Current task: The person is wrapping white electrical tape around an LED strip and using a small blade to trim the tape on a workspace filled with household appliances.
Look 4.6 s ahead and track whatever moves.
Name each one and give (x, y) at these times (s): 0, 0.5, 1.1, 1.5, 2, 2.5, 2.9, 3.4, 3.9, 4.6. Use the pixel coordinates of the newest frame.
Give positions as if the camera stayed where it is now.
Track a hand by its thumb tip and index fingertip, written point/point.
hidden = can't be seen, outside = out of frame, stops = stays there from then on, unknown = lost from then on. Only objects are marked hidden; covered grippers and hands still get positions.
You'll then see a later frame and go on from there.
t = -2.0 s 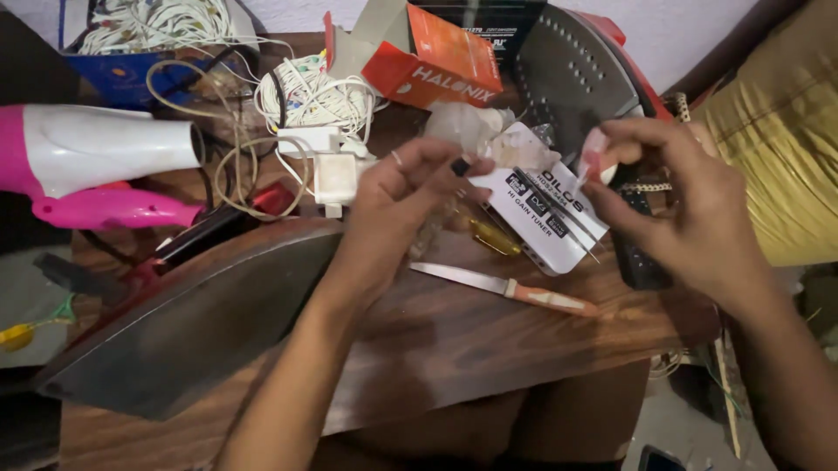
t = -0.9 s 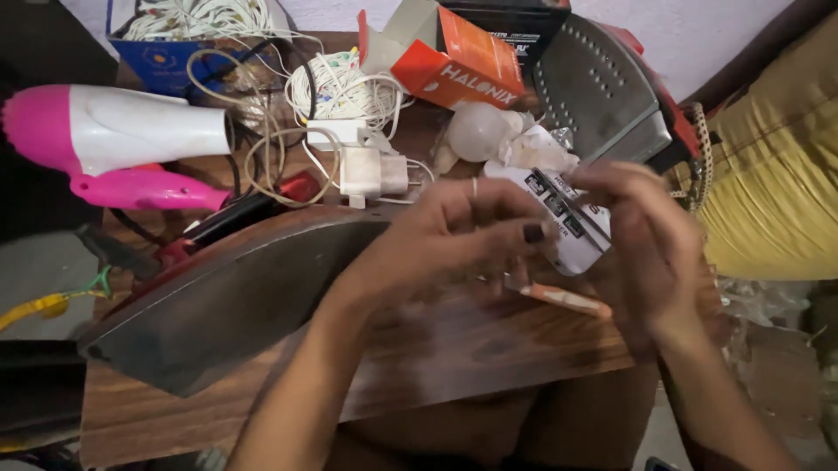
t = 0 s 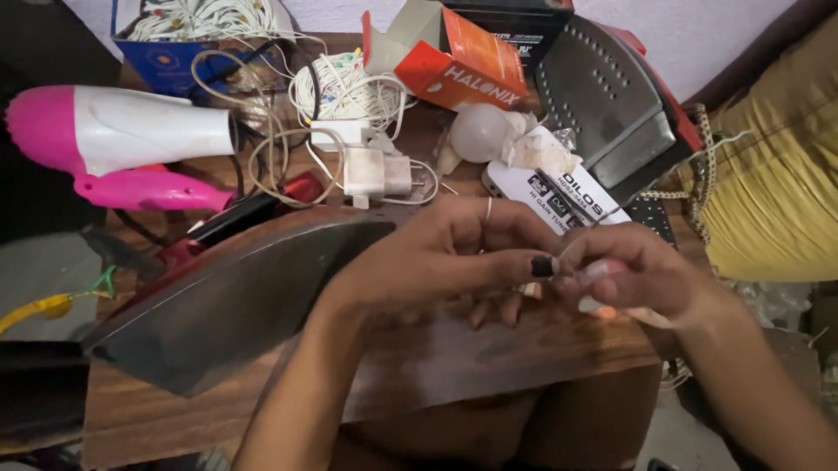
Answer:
small tape roll with red and white core: (602, 275) (717, 271) (628, 255) (622, 252) (621, 244) (631, 238) (614, 246) (628, 238) (644, 236) (598, 202)
LED strip with thin twisted wires: (558, 263) (544, 211) (553, 215) (554, 212) (560, 200) (564, 204) (561, 198) (566, 207) (570, 209) (584, 231)
left hand: (535, 264)/(561, 263) (524, 219)/(551, 202) (532, 226)/(554, 195) (533, 219)/(553, 199) (538, 210)/(556, 191) (557, 229)/(571, 193) (539, 201)/(557, 188) (538, 203)/(537, 174) (551, 216)/(563, 192) (556, 229)/(577, 216)
right hand: (603, 289)/(568, 281) (654, 257)/(645, 262) (576, 228)/(570, 232) (577, 224)/(569, 224) (578, 212)/(568, 212) (583, 206)/(580, 209) (563, 216)/(567, 211) (576, 224)/(582, 203) (621, 230)/(599, 206) (589, 244)/(600, 176)

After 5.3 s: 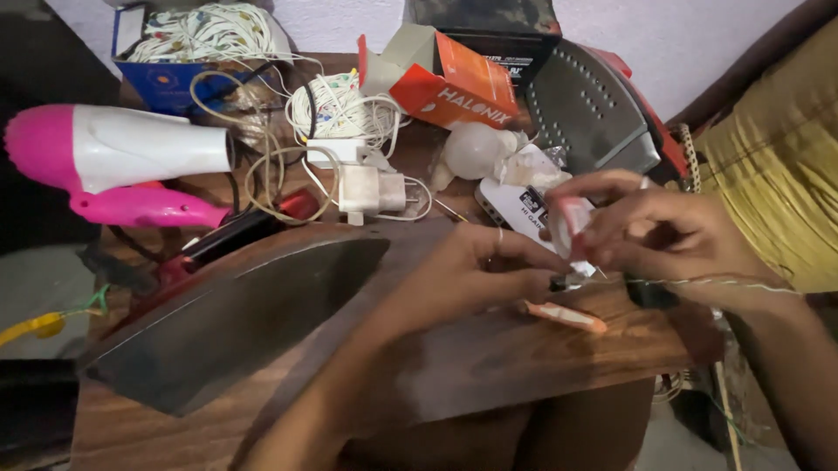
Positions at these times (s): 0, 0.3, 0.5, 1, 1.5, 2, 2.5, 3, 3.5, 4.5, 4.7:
small tape roll with red and white core: (568, 228) (582, 245) (598, 276) (600, 283) (577, 265) (567, 240) (577, 263) (607, 286) (578, 246) (553, 234) (529, 208)
LED strip with thin twisted wires: (576, 281) (574, 286) (576, 302) (571, 305) (548, 278) (544, 250) (542, 223) (547, 235) (573, 277) (575, 265) (548, 235)
left hand: (547, 287)/(564, 271) (545, 292)/(565, 278) (545, 303)/(561, 289) (544, 307)/(555, 289) (535, 289)/(540, 264) (535, 263)/(523, 256) (524, 241)/(530, 230) (520, 239)/(541, 233) (544, 279)/(561, 263) (546, 278)/(564, 264) (532, 249)/(543, 235)
right hand: (604, 265)/(594, 249) (612, 287)/(573, 207) (655, 311)/(602, 234) (641, 317)/(573, 251) (625, 290)/(579, 263) (588, 263)/(576, 210) (605, 298)/(611, 256) (643, 333)/(647, 287) (601, 281)/(606, 257) (626, 260)/(612, 201) (702, 217)/(729, 177)

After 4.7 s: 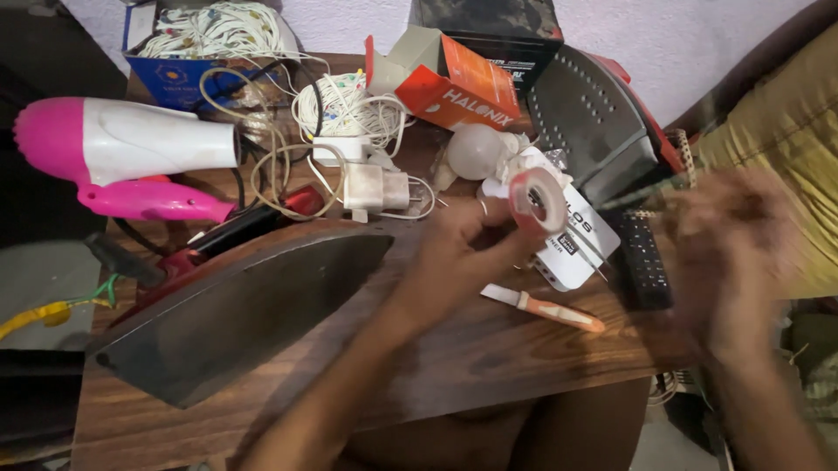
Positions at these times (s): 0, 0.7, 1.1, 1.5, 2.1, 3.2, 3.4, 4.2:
small tape roll with red and white core: (538, 201) (553, 173) (550, 211) (547, 226) (568, 212) (535, 161) (532, 161) (567, 255)
LED strip with thin twisted wires: (557, 229) (530, 208) (519, 202) (518, 200) (552, 246) (518, 201) (519, 203) (538, 232)
left hand: (540, 242)/(551, 229) (510, 218)/(518, 196) (504, 210)/(506, 191) (499, 209)/(515, 194) (521, 245)/(539, 239) (514, 226)/(514, 208) (512, 228)/(514, 208) (520, 236)/(541, 217)
right hand: (707, 217)/(735, 178) (587, 182)/(557, 182) (567, 236)/(550, 229) (569, 258)/(564, 242) (589, 241)/(567, 211) (553, 191)/(539, 190) (546, 179)/(535, 184) (597, 285)/(590, 260)

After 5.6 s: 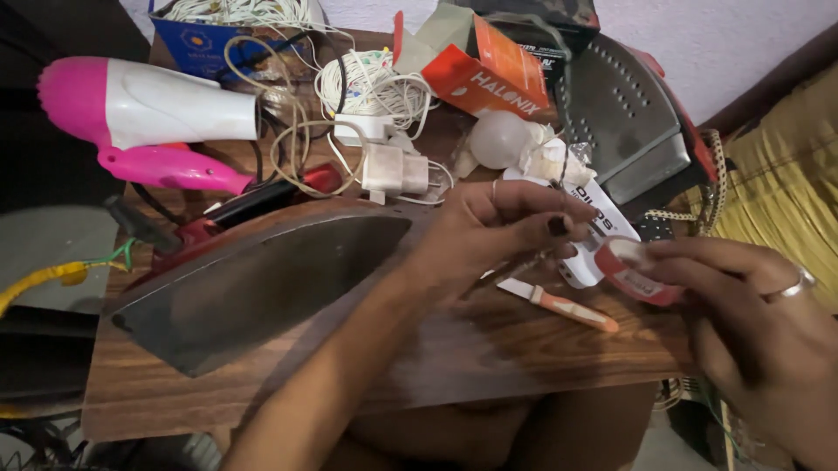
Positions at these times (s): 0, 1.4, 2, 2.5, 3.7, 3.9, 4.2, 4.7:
small tape roll with red and white core: (638, 271) (621, 260) (614, 264) (626, 249) (610, 244) (614, 233) (593, 222) (593, 218)
LED strip with thin twisted wires: (560, 216) (574, 224) (567, 233) (568, 222) (569, 225) (574, 222) (563, 215) (559, 202)
left hand: (553, 222)/(577, 213) (563, 224)/(589, 206) (564, 231)/(585, 221) (553, 210)/(546, 162) (561, 218)/(585, 198) (559, 218)/(580, 209) (553, 216)/(562, 188) (546, 208)/(564, 184)
right hand: (702, 306)/(664, 262) (646, 294)/(646, 252) (639, 302)/(632, 256) (654, 283)/(646, 242) (644, 285)/(635, 243) (644, 266)/(636, 228) (638, 260)/(618, 218) (636, 268)/(611, 218)

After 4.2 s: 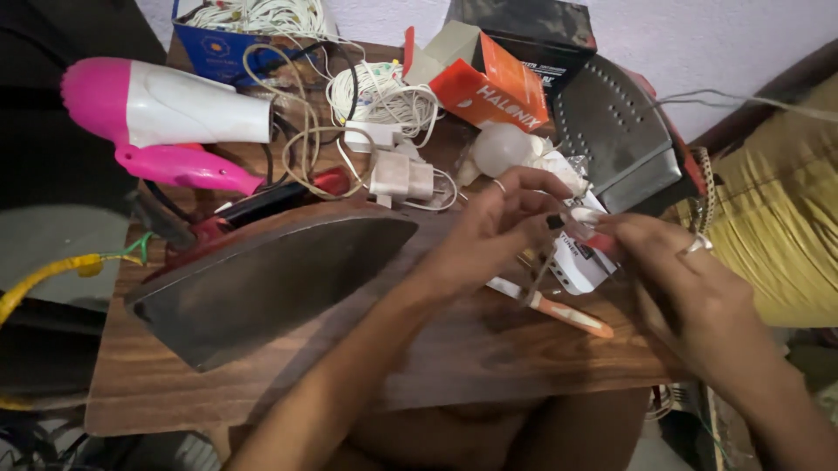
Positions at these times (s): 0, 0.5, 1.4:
small tape roll with red and white core: (591, 229) (591, 225) (610, 232)
left hand: (553, 223)/(561, 196) (546, 215)/(563, 193) (547, 212)/(553, 180)

